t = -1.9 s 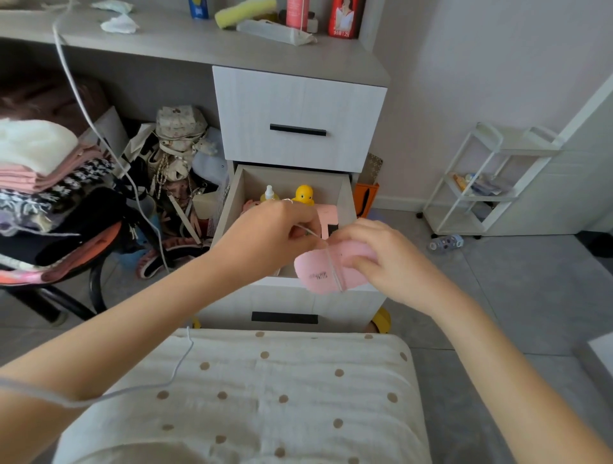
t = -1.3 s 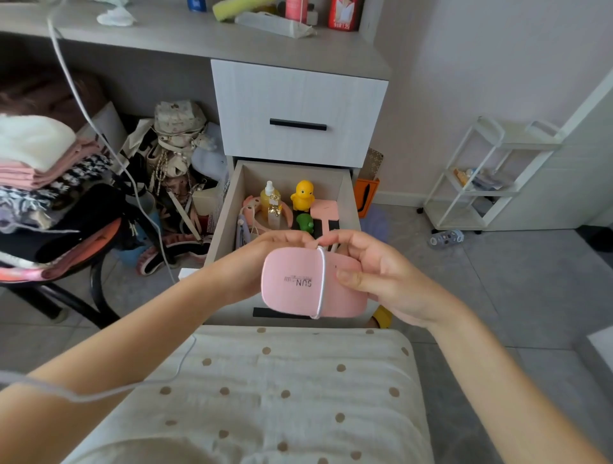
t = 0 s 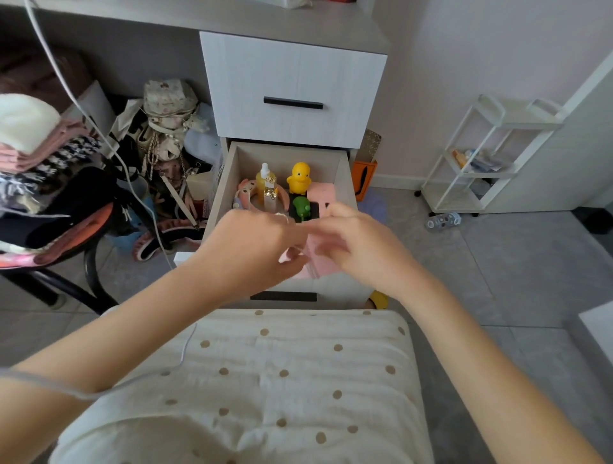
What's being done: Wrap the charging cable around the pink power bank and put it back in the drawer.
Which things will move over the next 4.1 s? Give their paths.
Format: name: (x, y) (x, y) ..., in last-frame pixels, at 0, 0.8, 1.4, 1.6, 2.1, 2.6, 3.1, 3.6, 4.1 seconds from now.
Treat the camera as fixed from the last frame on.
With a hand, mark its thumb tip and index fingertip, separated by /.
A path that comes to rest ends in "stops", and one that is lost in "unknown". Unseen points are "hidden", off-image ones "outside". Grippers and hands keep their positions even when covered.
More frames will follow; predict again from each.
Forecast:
pink power bank with white cable: (314, 256) (301, 229) (343, 222) (332, 227) (306, 286) (303, 243) (323, 240) (327, 229) (327, 189)
left hand: (302, 255)/(285, 262) (297, 233)/(306, 232) (307, 251)/(298, 259) (304, 246)/(300, 252) (297, 253)/(287, 244) (296, 253)/(302, 249) (311, 257)/(312, 250) (315, 227)/(313, 233) (321, 183)/(316, 182)
right hand: (317, 242)/(291, 214) (324, 224)/(312, 198) (357, 213)/(358, 193) (346, 217)/(343, 190) (311, 273)/(287, 232) (319, 237)/(311, 214) (343, 231)/(342, 216) (338, 230)/(348, 207) (347, 203)/(359, 192)

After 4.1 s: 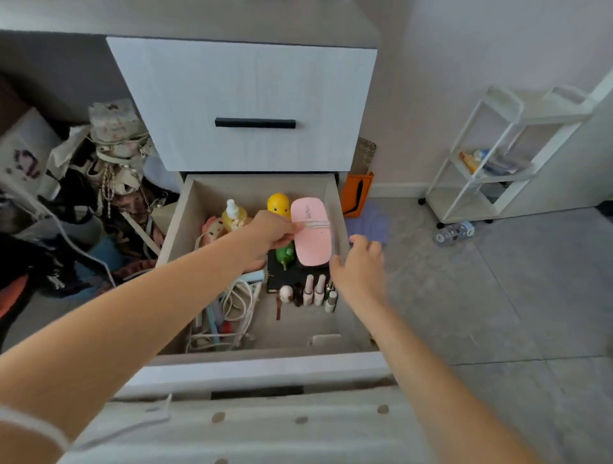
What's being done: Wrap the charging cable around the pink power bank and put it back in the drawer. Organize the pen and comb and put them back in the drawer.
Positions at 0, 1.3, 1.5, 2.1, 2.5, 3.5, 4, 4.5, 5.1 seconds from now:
light blue hairbrush: (244, 279) (244, 279) (244, 279) (244, 279) (244, 279) (224, 276) (210, 287) (199, 279) (191, 272)
pair of white pens: hidden hidden hidden hidden hidden hidden (233, 295) (235, 284) (241, 286)
tangled white cord: (230, 311) (230, 311) (230, 311) (230, 311) (230, 311) (230, 311) (215, 335) (206, 331) (198, 324)
left hand: (301, 227)/(293, 228) (308, 245)/(302, 212) (308, 241)/(300, 210) (317, 234)/(300, 201) (214, 249)/(213, 242) (190, 255)/(205, 248) (213, 289)/(212, 293) (197, 273)/(208, 286) (189, 268)/(201, 283)
right hand: (338, 255)/(353, 237) (338, 264)/(352, 237) (339, 264)/(351, 238) (347, 264)/(356, 239) (326, 279)/(318, 257) (227, 280)/(220, 277) (252, 277)/(238, 278) (257, 328)/(245, 325) (244, 316)/(227, 315)

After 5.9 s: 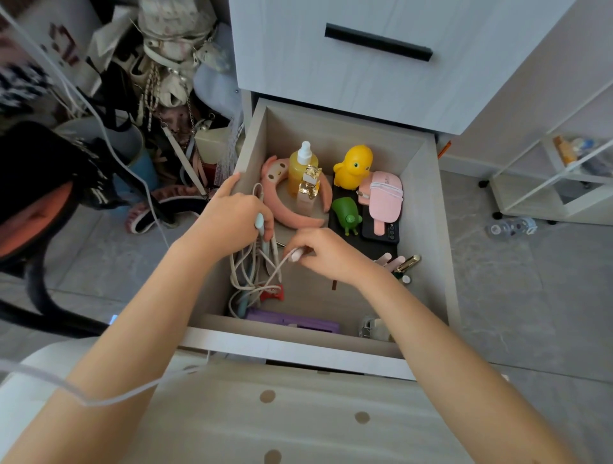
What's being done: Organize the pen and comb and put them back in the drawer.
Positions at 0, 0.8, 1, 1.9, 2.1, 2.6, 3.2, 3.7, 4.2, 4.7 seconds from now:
light blue hairbrush: (260, 223) (260, 225) (261, 225) (302, 244) (311, 248) stops
pair of white pens: (299, 255) (296, 253) (299, 248) (291, 263) (287, 267) (265, 269) (303, 295) (340, 248) (419, 191) (381, 187)
blue pointer pen with hand-shaped tip: (244, 299) (244, 299) (244, 299) (244, 299) (244, 299) (244, 299) (266, 279) (293, 255) (352, 236) (352, 184)
tangled white cord: (254, 273) (260, 276) (259, 277) (298, 294) stops
left hand: (251, 214)/(264, 237) (253, 214)/(269, 235) (252, 215)/(268, 235) (238, 194)/(253, 180) (238, 195)/(260, 188) (238, 191)/(254, 187) (233, 191)/(251, 190) (240, 190)/(255, 190) (312, 215)/(307, 220) (350, 187)/(342, 163)
right hand: (298, 257)/(283, 254) (268, 237)/(272, 218) (274, 225)/(278, 224) (265, 251)/(267, 254) (271, 263)/(265, 263) (250, 283)/(260, 276) (267, 297)/(276, 295) (310, 253)/(312, 263) (390, 191)/(397, 197) (355, 200)/(375, 193)

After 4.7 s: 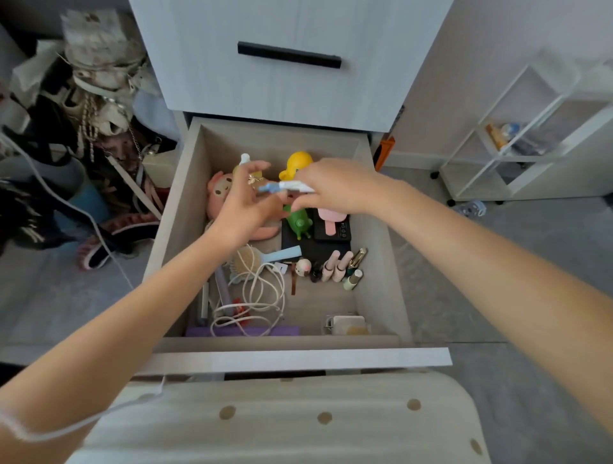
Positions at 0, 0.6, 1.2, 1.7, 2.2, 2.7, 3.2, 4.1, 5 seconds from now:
light blue hairbrush: (261, 258) (280, 262) (261, 275) stops
pair of white pens: (303, 188) (304, 173) (290, 237) (297, 238) (305, 232) (298, 173) (307, 206) (255, 174) (263, 183)
blue pointer pen with hand-shaped tip: (280, 188) (311, 189) (284, 237) (311, 251) (305, 244) (280, 180) (295, 162) (247, 157) (257, 170)
green toy figure: (299, 221) (299, 221) (299, 221) (299, 221) (299, 221) (299, 221) (299, 221) (293, 216) (344, 241)
left hand: (284, 192)/(272, 170) (287, 267)/(281, 253) (282, 259)/(275, 261) (275, 244)/(268, 236) (269, 223)/(271, 223) (247, 156)/(242, 149) (305, 171)/(298, 176) (263, 176)/(262, 195) (268, 191)/(265, 204)
right hand: (289, 203)/(308, 195) (277, 172)/(289, 180) (292, 248)/(288, 241) (302, 252)/(297, 236) (297, 244)/(306, 239) (282, 170)/(289, 181) (287, 139)/(284, 168) (300, 229)/(287, 202) (337, 242)/(351, 225)

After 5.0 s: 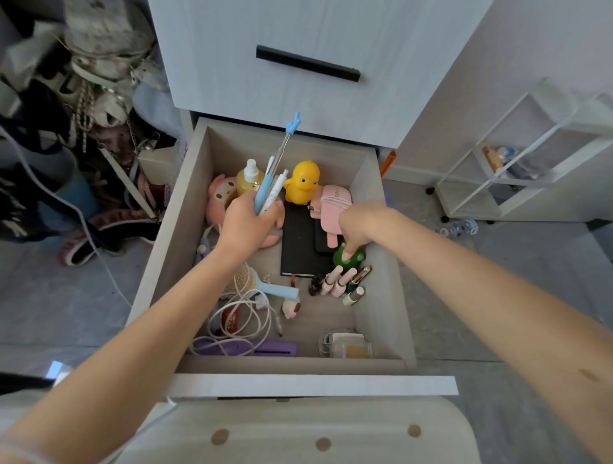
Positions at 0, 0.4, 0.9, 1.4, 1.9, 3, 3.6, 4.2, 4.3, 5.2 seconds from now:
pair of white pens: (271, 192) (269, 193) (268, 192) (268, 191) (276, 199) (274, 201) (279, 203) (296, 225) (296, 223) (302, 223)
blue pointer pen with hand-shaped tip: (268, 179) (265, 179) (264, 179) (263, 178) (274, 189) (271, 190) (275, 194) (292, 223) (292, 218) (311, 228)
green toy figure: (349, 256) (348, 259) (350, 260) (329, 239) (344, 244) (347, 259) stops
yellow toy figure: (303, 183) (303, 183) (303, 183) (303, 183) (303, 183) (303, 183) (299, 182) (373, 184) (371, 187) (395, 189)
left hand: (276, 201)/(272, 214) (273, 200)/(266, 209) (273, 198)/(268, 208) (273, 198)/(270, 210) (283, 205)/(276, 215) (280, 206)/(272, 213) (283, 208)/(278, 224) (300, 227)/(298, 247) (301, 224)/(297, 243) (303, 257)/(298, 213)
right hand: (341, 256)/(355, 239) (352, 247)/(349, 235) (329, 259)/(349, 246) (336, 215)/(339, 234) (343, 230)/(348, 233) (349, 246)/(336, 238) (300, 204)/(301, 163) (357, 195)/(392, 175) (352, 198)/(387, 179) (372, 195)/(404, 179)

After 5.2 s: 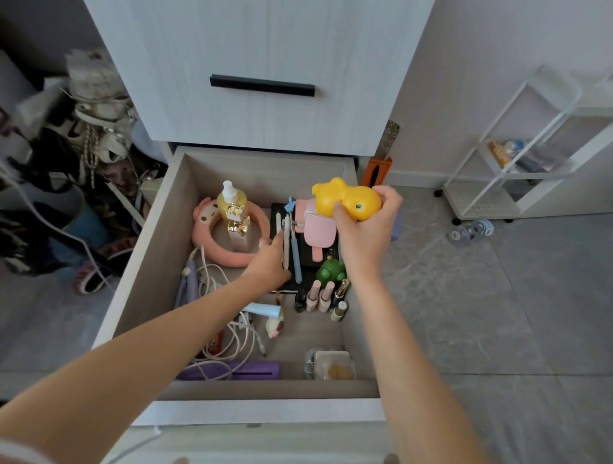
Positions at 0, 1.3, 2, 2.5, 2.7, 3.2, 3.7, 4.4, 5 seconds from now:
pair of white pens: (284, 239) (278, 227) (280, 221) (283, 220) (284, 220) (284, 223) (283, 225) (282, 238) (282, 238)
yellow toy figure: (346, 200) (336, 203) (335, 203) (338, 204) (338, 203) (336, 204) (333, 199) (315, 305) (322, 334)
left hand: (286, 274)/(280, 230) (277, 256)/(277, 225) (300, 258)/(277, 225) (303, 261)/(282, 226) (301, 264)/(281, 227) (290, 246)/(279, 223) (280, 244)/(275, 222) (314, 330)/(314, 291) (316, 341)/(320, 303)
right hand: (339, 206)/(372, 187) (331, 210)/(361, 184) (331, 210)/(361, 184) (332, 209)/(361, 184) (332, 209)/(362, 184) (331, 209)/(361, 183) (328, 196)/(359, 177) (297, 310)/(313, 254) (401, 259)/(388, 244)

